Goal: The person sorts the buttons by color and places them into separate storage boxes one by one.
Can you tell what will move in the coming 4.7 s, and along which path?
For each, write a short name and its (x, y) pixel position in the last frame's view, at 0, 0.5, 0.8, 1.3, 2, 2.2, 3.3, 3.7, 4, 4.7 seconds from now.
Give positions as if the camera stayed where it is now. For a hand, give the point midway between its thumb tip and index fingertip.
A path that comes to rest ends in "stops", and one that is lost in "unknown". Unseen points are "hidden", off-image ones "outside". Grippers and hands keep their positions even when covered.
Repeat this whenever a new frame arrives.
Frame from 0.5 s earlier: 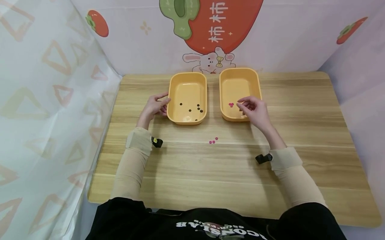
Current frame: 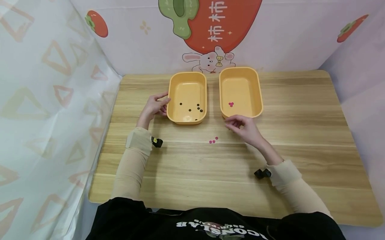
pink button: (217, 138) (217, 138) (217, 139) (219, 137) (224, 131) (227, 127) (236, 105) stops
right hand: (227, 124) (218, 139) (217, 140) (219, 138) (224, 133) (227, 128) (242, 94) (239, 100) (233, 107) (218, 127)

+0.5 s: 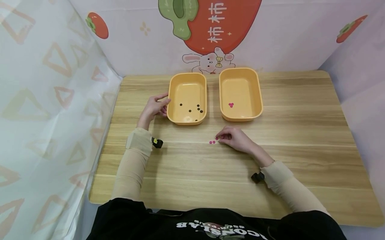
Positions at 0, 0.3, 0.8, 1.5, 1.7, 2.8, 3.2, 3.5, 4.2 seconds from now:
pink button: (217, 139) (217, 139) (219, 138) (224, 131) (227, 127) (236, 106) stops
right hand: (218, 140) (217, 140) (219, 139) (224, 133) (227, 128) (242, 94) (238, 101) (233, 108) (218, 128)

